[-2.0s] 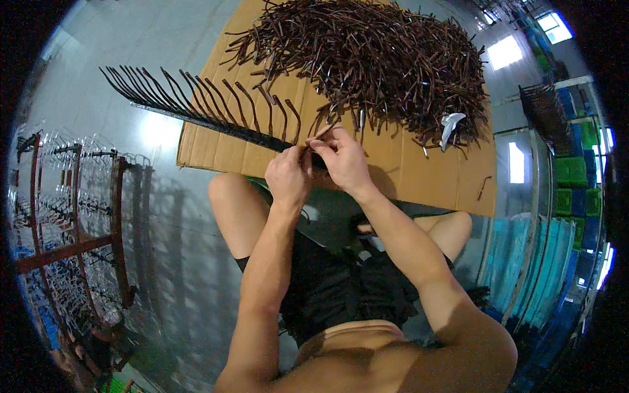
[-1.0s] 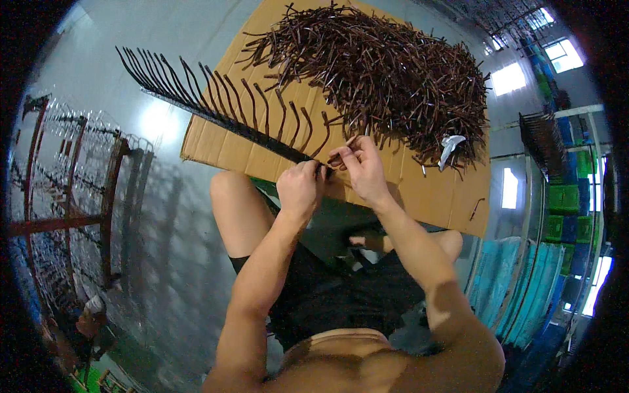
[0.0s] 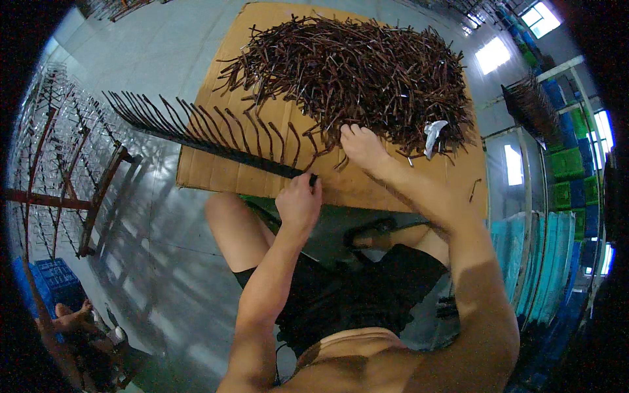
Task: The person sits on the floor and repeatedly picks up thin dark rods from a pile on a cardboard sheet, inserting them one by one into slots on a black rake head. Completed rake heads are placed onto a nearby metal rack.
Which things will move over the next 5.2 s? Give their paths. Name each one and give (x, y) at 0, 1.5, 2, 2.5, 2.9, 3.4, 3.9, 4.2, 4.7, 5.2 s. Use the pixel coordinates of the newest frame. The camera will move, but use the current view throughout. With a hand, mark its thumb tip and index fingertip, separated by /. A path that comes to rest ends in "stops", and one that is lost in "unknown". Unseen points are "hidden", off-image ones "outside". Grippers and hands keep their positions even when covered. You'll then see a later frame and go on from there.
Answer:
black slotted rake head: (221, 150) (224, 154) (339, 189) (507, 198) (552, 182) (520, 142) (533, 132) (549, 145) stops
thin dark curved rod: (297, 145) (303, 140) (435, 176) hidden hidden hidden hidden hidden hidden hidden
thin dark curved rod: (314, 154) (320, 148) (451, 180) hidden hidden hidden hidden hidden hidden hidden
thin dark curved rod: (345, 157) (329, 155) (462, 183) hidden hidden hidden hidden hidden hidden hidden
left hand: (318, 180)/(307, 179) (317, 180)/(311, 178) (444, 225)/(436, 226) (393, 161)/(381, 143) (491, 167)/(488, 161) (506, 152)/(501, 142) (412, 229)/(409, 231) (411, 237)/(410, 243) (431, 253)/(424, 263) (425, 273)/(421, 276)
right hand: (349, 145)/(346, 139) (329, 181)/(329, 175) (355, 180)/(348, 175) (506, 204)/(503, 197) (536, 177)/(533, 177) (511, 139)/(508, 137) (520, 131)/(518, 134) (531, 168)/(529, 167) (507, 350)/(514, 351) (503, 354)/(513, 354)

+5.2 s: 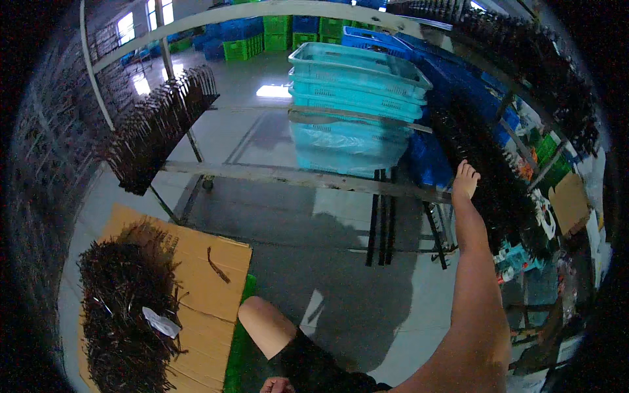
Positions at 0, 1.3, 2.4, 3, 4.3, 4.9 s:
black slotted rake head: (462, 167) (415, 168) (186, 380) outside outside outside
left hand: (281, 382)/(286, 382) (283, 387)/(286, 389) outside outside outside outside
right hand: (464, 177)/(467, 160) (409, 168)/(429, 145) (234, 352)/(214, 350) (192, 384)/(182, 378) (165, 391)/(165, 385) outside

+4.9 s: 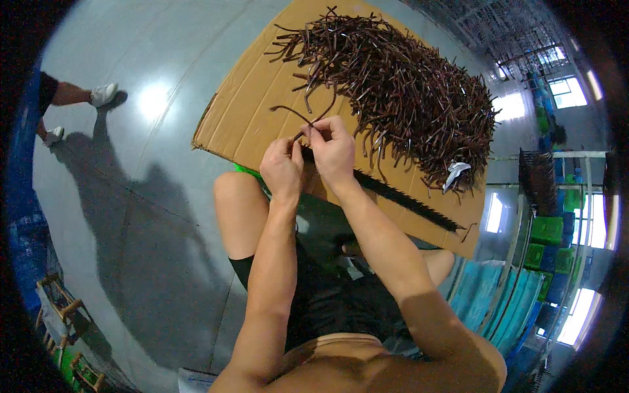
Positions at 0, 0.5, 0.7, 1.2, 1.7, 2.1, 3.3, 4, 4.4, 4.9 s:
black slotted rake head: (378, 187) (377, 187) (377, 187) (376, 187) (377, 188) (380, 188) (372, 182) (373, 184) (362, 177) (365, 177)
thin dark curved rod: (294, 112) (302, 113) (280, 116) (306, 114) (302, 112) (299, 113) (285, 104) (279, 105) (272, 98) (277, 95)
thin dark curved rod: (329, 105) (334, 107) (327, 108) (315, 135) (336, 117) (333, 122) (300, 110) (293, 112) (286, 103) (291, 101)
thin dark curved rod: hidden hidden hidden hidden hidden hidden (339, 117) (333, 114) (300, 110) (305, 108)
thin dark curved rod: hidden hidden hidden hidden hidden hidden hidden hidden (356, 124) (338, 121)
left hand: (296, 142)/(292, 142) (296, 144)/(291, 143) (295, 142)/(291, 140) (299, 149)/(291, 145) (306, 148)/(301, 147) (305, 150)/(299, 148) (306, 146)/(302, 146) (306, 145)/(300, 144) (298, 142)/(293, 143) (310, 145)/(306, 146)
right hand: (307, 127)/(315, 130) (307, 129)/(318, 128) (305, 129)/(315, 128) (314, 135)/(321, 132) (318, 137)/(319, 136) (314, 142)/(316, 135) (318, 130)/(319, 131) (313, 131)/(315, 130) (366, 125)/(363, 119) (333, 124)/(337, 121)

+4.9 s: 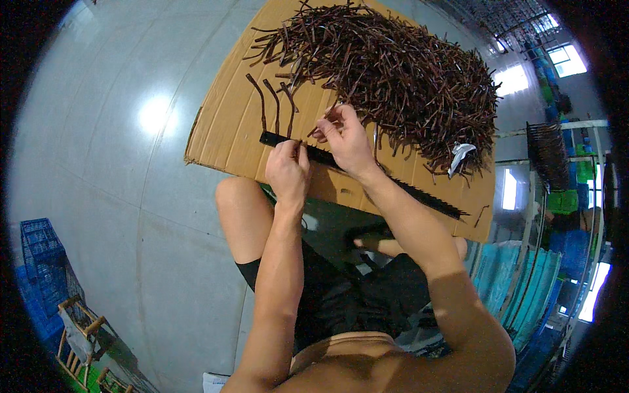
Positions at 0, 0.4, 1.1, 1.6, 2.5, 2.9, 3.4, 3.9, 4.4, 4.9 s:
black slotted rake head: (362, 171) (362, 170) (350, 166) (352, 168) (347, 167) (350, 168) (353, 167) (341, 162) (338, 162) (335, 161)
thin dark curved rod: (261, 98) (259, 99) (239, 96) (243, 94) (238, 97) (244, 96) (243, 93) (224, 89) (219, 92) (219, 91)
thin dark curved rod: (276, 102) (275, 103) (254, 100) (258, 98) (252, 100) (259, 99) (257, 97) (238, 92) (232, 95) (233, 93)
thin dark curved rod: (292, 107) (290, 108) (268, 103) (273, 101) (267, 104) (275, 103) (272, 101) (252, 95) (246, 96) (247, 95)
thin dark curved rod: (326, 116) (322, 120) (283, 109) (289, 106) (282, 108) (290, 108) (287, 106) (266, 99) stops
thin dark curved rod: hidden hidden hidden (328, 114) (300, 117) (308, 114) (304, 114) (283, 107) stops
thin dark curved rod: hidden hidden hidden hidden hidden (335, 109) (330, 128) (300, 111) stops
left hand: (302, 144)/(298, 145) (301, 145)/(298, 145) (288, 141)/(281, 142) (300, 143)/(295, 143) (301, 143)/(295, 143) (313, 149)/(305, 146) (312, 148)/(307, 150) (296, 141)/(289, 142) (303, 143)/(297, 143) (304, 145)/(298, 145)
right hand: (321, 120)/(325, 116) (316, 124)/(320, 123) (357, 112)/(360, 108) (321, 126)/(321, 118) (321, 117)/(313, 106) (330, 115)/(331, 109) (324, 131)/(323, 131) (344, 101)/(351, 98) (324, 126)/(323, 127) (312, 135)/(311, 130)

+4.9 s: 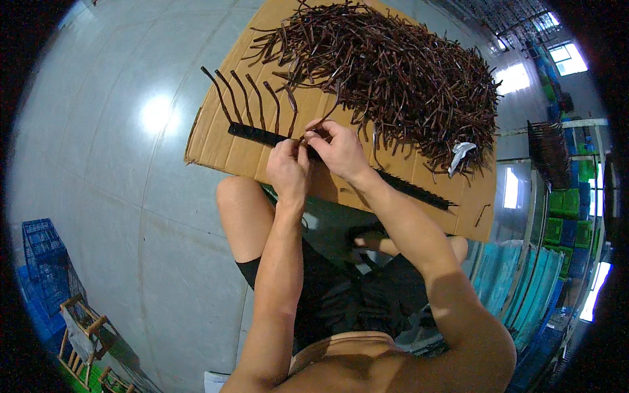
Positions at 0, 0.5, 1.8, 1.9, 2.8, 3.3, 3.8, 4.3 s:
black slotted rake head: (334, 160) (319, 159) (312, 158) (312, 156) (321, 163) (320, 162) (319, 160) (324, 165)
thin dark curved rod: (217, 91) (207, 85) (197, 84) (202, 83) stops
thin dark curved rod: (231, 93) (220, 88) (210, 87) (215, 86) stops
thin dark curved rod: (245, 95) (232, 90) (222, 89) (228, 87) stops
thin dark curved rod: (260, 100) (246, 95) (237, 94) stops
thin dark curved rod: (277, 105) (262, 101) (254, 100) stops
thin dark curved rod: (294, 110) (279, 106) (271, 104) stops
thin dark curved rod: (329, 112) (293, 112) (285, 108) stops
thin dark curved rod: hidden (288, 76) (299, 116) (303, 115) (299, 117) (303, 112) (297, 114) (298, 114)
thin dark curved rod: hidden hidden hidden (293, 72) (340, 122) (327, 122) (317, 124) (317, 124)
thin dark curved rod: hidden hidden hidden hidden hidden (342, 111) (326, 121) (348, 127)
left hand: (302, 144)/(296, 145) (289, 137)/(283, 138) (290, 144)/(285, 146) (296, 141)/(290, 143) (310, 153)/(298, 146) (306, 150)/(302, 148) (306, 153)/(298, 146) (317, 155)/(311, 152)
right hand: (310, 134)/(309, 129) (288, 75)/(292, 71) (296, 108)/(290, 105) (297, 72)/(299, 68) (337, 117)/(336, 122) (316, 131)/(319, 131) (306, 145)/(311, 141) (324, 143)/(325, 141)

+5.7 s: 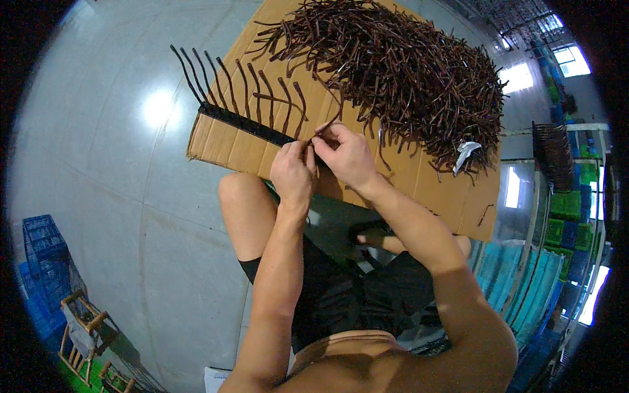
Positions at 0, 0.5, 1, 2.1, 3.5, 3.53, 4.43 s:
black slotted rake head: (308, 152) (296, 149) (296, 145) (296, 150) (296, 149) (296, 150) (302, 152)
thin dark curved rod: (185, 71) (175, 72) (171, 76) stops
thin dark curved rod: (195, 74) (184, 74) (179, 79) stops
thin dark curved rod: (205, 76) (194, 74) (188, 80) stops
thin dark curved rod: (216, 78) (205, 77) (198, 83) stops
thin dark curved rod: (231, 84) (218, 81) (210, 87) stops
thin dark curved rod: (246, 86) (232, 84) (225, 90) stops
thin dark curved rod: (258, 91) (244, 88) (238, 94) (233, 90) stops
thin dark curved rod: (271, 97) (257, 93) (252, 99) (245, 95) stops
thin dark curved rod: (289, 103) (275, 100) (268, 106) (262, 101) stops
thin dark curved rod: (304, 108) (290, 104) (284, 111) (276, 105) stops
thin dark curved rod: (337, 114) (308, 111) (302, 117) (295, 111) (294, 108) (294, 109) (293, 113)
thin dark curved rod: (275, 99) (270, 97) (257, 109) (337, 112) (309, 116) stops
thin dark curved rod: hidden hidden hidden hidden (339, 113) (342, 114) (322, 129)
left hand: (309, 147)/(305, 148) (300, 147)/(294, 145) (309, 149)/(301, 148) (303, 148)/(297, 147) (311, 151)/(306, 150) (311, 151)/(306, 150) (325, 160)/(317, 156)
right hand: (316, 141)/(318, 133) (266, 91)/(269, 102) (271, 107)/(276, 94) (310, 140)/(312, 133) (322, 143)/(325, 133) (322, 143)/(325, 134) (348, 94)/(356, 102)

